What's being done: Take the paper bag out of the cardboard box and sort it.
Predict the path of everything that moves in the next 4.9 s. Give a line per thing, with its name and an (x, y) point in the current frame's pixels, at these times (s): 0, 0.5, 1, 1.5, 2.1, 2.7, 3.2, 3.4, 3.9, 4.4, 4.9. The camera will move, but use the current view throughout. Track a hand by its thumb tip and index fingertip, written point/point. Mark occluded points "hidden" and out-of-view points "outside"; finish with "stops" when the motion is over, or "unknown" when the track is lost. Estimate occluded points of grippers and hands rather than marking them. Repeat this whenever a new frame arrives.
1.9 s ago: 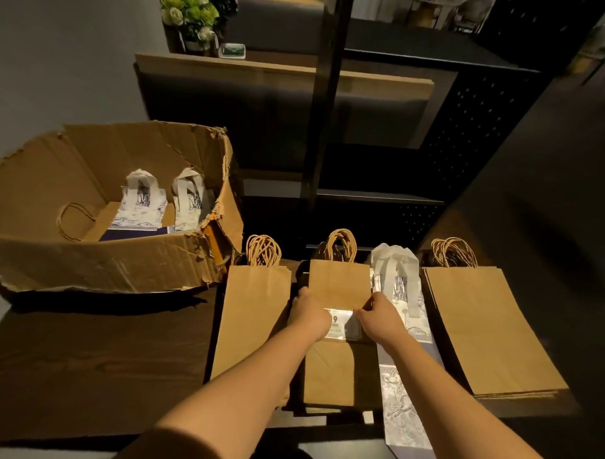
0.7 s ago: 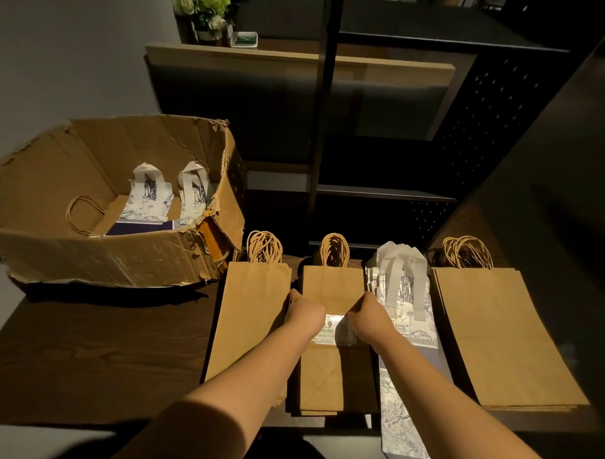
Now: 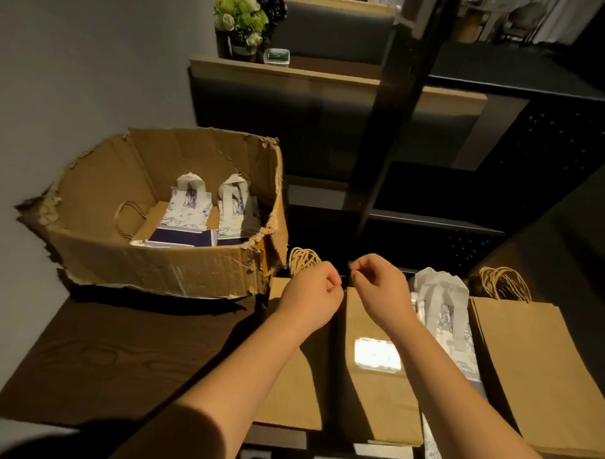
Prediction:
bunch of blue and white patterned bags: (184, 225) (184, 225) (184, 225) (173, 233) (171, 231) (162, 216) (163, 189) (150, 179) (141, 182) (125, 185) (160, 152)
single blue and white patterned bag: (234, 216) (234, 216) (234, 216) (234, 216) (223, 232) (185, 201) (181, 194) (195, 182) (206, 183) (169, 148) (173, 153)
left hand: (338, 283)/(342, 281) (172, 181)/(176, 182) (162, 217)/(157, 220) (161, 231)/(156, 230) (153, 237)/(147, 234) (145, 205)/(150, 206) (152, 197)/(157, 186) (136, 182)/(141, 171) (127, 184)/(133, 177) (131, 157)/(148, 152) (133, 151)/(139, 126)
right hand: (355, 270)/(349, 269) (212, 187)/(209, 185) (200, 231)/(204, 237) (207, 237)/(211, 241) (198, 278)/(213, 277) (179, 184)/(177, 183) (91, 193)/(114, 207) (165, 191)/(185, 220) (212, 173)/(205, 156) (176, 138)/(156, 125) (174, 128)/(196, 124)

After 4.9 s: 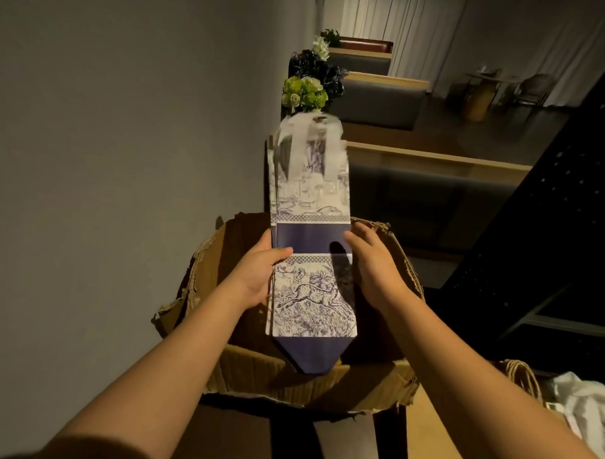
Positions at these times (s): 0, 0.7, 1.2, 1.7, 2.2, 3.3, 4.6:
bunch of blue and white patterned bags: (311, 251) (342, 250) (437, 276) outside outside outside outside
single blue and white patterned bag: (314, 248) (347, 254) (475, 292) outside outside outside outside
left hand: (292, 252)/(296, 227) (323, 228)/(300, 184) (434, 278)/(432, 256) outside outside outside outside
right hand: (340, 233)/(346, 223) (363, 244)/(364, 222) (479, 281)/(482, 254) outside outside outside outside

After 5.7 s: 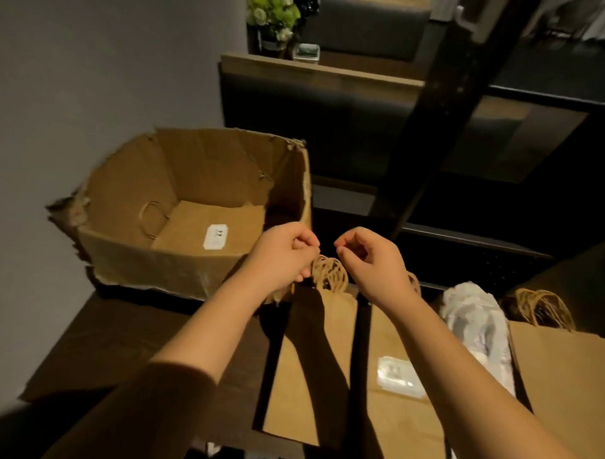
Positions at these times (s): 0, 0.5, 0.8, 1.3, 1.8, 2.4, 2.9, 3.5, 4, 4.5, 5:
wide brown paper bags with 9.9 sticker: (213, 234) (213, 234) (213, 234) (209, 236) (219, 233) (200, 196) (228, 209) (226, 186) (201, 221) (212, 199) (203, 203)
left hand: (316, 247)/(321, 247) (175, 199)/(186, 203) (161, 222)/(158, 229) (164, 235)/(157, 236) (178, 234)/(167, 241) (161, 232)/(161, 232) (167, 235)/(158, 234) (166, 154)/(170, 152) (171, 149)/(179, 150) (178, 169)/(168, 168) (172, 181)/(163, 163)
right hand: (340, 246)/(332, 245) (217, 203)/(216, 207) (236, 228)/(241, 229) (238, 246)/(238, 253) (254, 223)/(253, 222) (225, 176)/(216, 166) (237, 175)/(235, 168) (253, 141)/(245, 131) (224, 178)/(222, 183) (241, 162)/(255, 151) (234, 190)/(243, 166)

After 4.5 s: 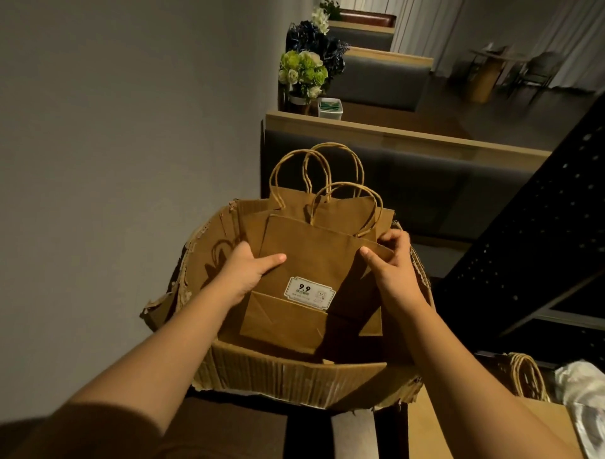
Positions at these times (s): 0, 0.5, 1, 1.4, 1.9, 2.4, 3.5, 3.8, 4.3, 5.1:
wide brown paper bags with 9.9 sticker: (314, 282) (297, 284) (297, 289) (297, 286) (337, 231) (499, 277) outside outside outside outside
left hand: (286, 254)/(266, 249) (272, 264)/(258, 243) (261, 272)/(244, 263) (259, 269)/(250, 274) (288, 197)/(286, 200) (428, 231)/(431, 222) outside outside outside outside
right hand: (362, 248)/(375, 236) (342, 273)/(350, 246) (339, 279)/(335, 263) (340, 274)/(333, 263) (393, 213)/(393, 196) (598, 254)/outside outside outside outside outside

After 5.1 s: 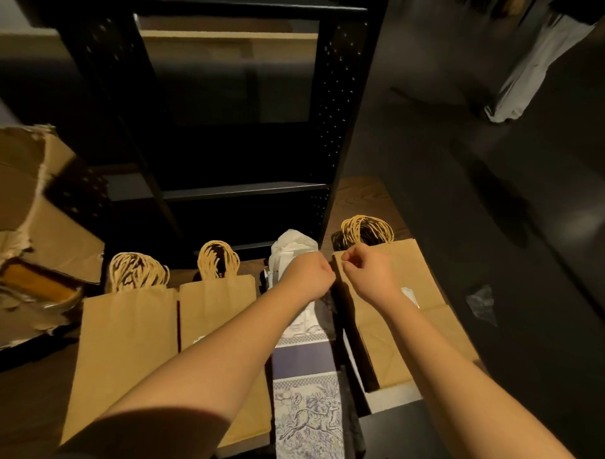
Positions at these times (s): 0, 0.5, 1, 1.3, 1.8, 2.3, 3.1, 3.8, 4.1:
stack of plain brown paper bags: (123, 355) (123, 355) (123, 355) (126, 374) (133, 371) (128, 376) (106, 378) (102, 336) (91, 332)
left hand: (324, 270)/(328, 282) (197, 289)/(202, 283) (108, 342)/(112, 304) (98, 357)/(74, 353) (108, 356)/(94, 366) (109, 362)/(85, 353) (97, 363)/(100, 338) (99, 332)/(94, 350) (92, 331)/(88, 331)
right hand: (345, 261)/(342, 261) (216, 294)/(209, 291) (116, 350)/(137, 330) (129, 345)/(158, 335) (133, 348)/(166, 341) (121, 351)/(149, 354) (97, 306)/(144, 295) (84, 307)/(115, 258) (76, 308)/(104, 255)

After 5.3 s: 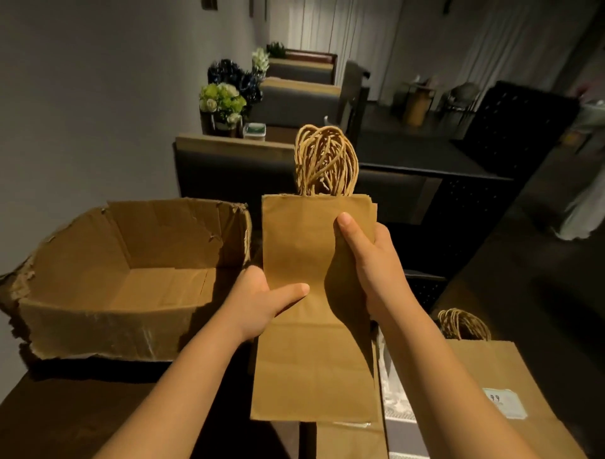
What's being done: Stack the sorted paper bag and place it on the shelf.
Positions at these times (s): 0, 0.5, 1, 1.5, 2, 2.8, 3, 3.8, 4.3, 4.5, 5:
stack of plain brown paper bags: (317, 305) (407, 216) (436, 152) (399, 150) (391, 150) (386, 151) (387, 147) (390, 142) (395, 144) stops
left hand: (305, 282)/(298, 279) (425, 180)/(407, 193) (452, 88)/(420, 113) (421, 147)/(372, 132) (410, 144)/(365, 129) (356, 134)/(363, 149) (356, 147)/(372, 156) (388, 162)/(364, 137) (340, 208)/(351, 215) (344, 253)/(352, 253) (328, 329)/(319, 319)
right hand: (340, 211)/(352, 212) (538, 45)/(487, 94) (489, 114)/(480, 122) (426, 118)/(431, 130) (433, 88)/(420, 110) (464, 103)/(433, 128) (462, 122)/(430, 131) (453, 141)/(453, 122) (441, 214)/(434, 210) (403, 264)/(396, 263) (369, 355)/(372, 348)

